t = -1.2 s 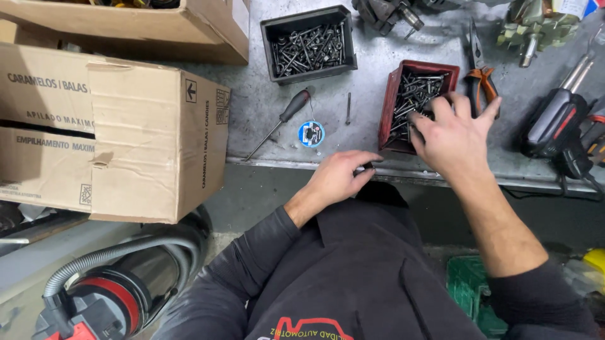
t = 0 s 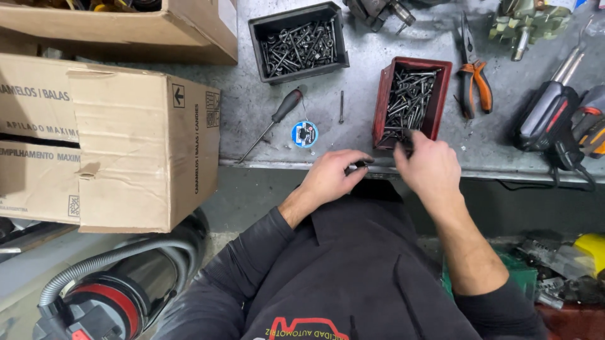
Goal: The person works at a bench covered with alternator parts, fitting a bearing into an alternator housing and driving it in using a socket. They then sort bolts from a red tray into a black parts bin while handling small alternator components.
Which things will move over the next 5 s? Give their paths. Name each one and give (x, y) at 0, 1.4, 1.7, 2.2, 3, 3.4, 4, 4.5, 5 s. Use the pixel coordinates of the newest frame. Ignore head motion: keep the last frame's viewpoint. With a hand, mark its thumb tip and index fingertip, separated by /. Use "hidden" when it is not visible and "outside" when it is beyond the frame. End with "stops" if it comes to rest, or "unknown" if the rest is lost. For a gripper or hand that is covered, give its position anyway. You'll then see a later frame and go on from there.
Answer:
small dark metal alternator component: (357, 165) hidden (329, 146) (302, 145) (301, 128) (299, 128) (299, 108) (310, 103) (303, 102)
left hand: (366, 173)/(369, 159) (366, 155)/(378, 139) (345, 146)/(347, 137) (300, 135)/(302, 129) (293, 115)/(293, 108) (296, 114)/(297, 106) (295, 101)/(296, 92) (304, 99)/(306, 89) (301, 102)/(302, 89)
right hand: (399, 144)/(412, 129) (426, 119)/(419, 104) (400, 111)/(402, 97) (318, 58)/(333, 48) (322, 48)/(333, 34) (313, 62)/(329, 46) (318, 72)/(315, 60) (325, 89)/(319, 77) (344, 42)/(350, 29)

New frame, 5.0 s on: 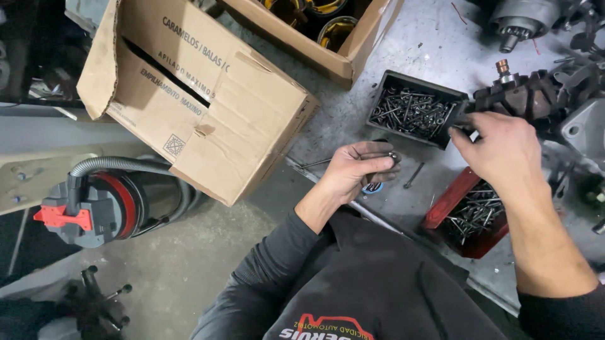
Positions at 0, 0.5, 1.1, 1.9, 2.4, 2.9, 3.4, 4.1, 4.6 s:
small dark metal alternator component: (387, 161) (385, 160) (384, 157) (397, 152) (399, 156) (379, 162) (377, 169) (380, 166) (382, 164)
left hand: (386, 161)/(391, 148) (385, 158)/(390, 146) (384, 155)/(389, 144) (393, 152)/(398, 141) (395, 160)/(399, 143) (379, 165)/(385, 144) (375, 169)/(381, 153) (382, 170)/(386, 156) (383, 165)/(387, 150)
right hand: (453, 133)/(465, 124) (436, 126)/(456, 124) (430, 127)/(446, 123) (413, 158)/(417, 143) (417, 170)/(415, 150) (471, 137)/(481, 127) (456, 128)/(466, 111) (448, 132)/(453, 132) (457, 144)/(468, 129)

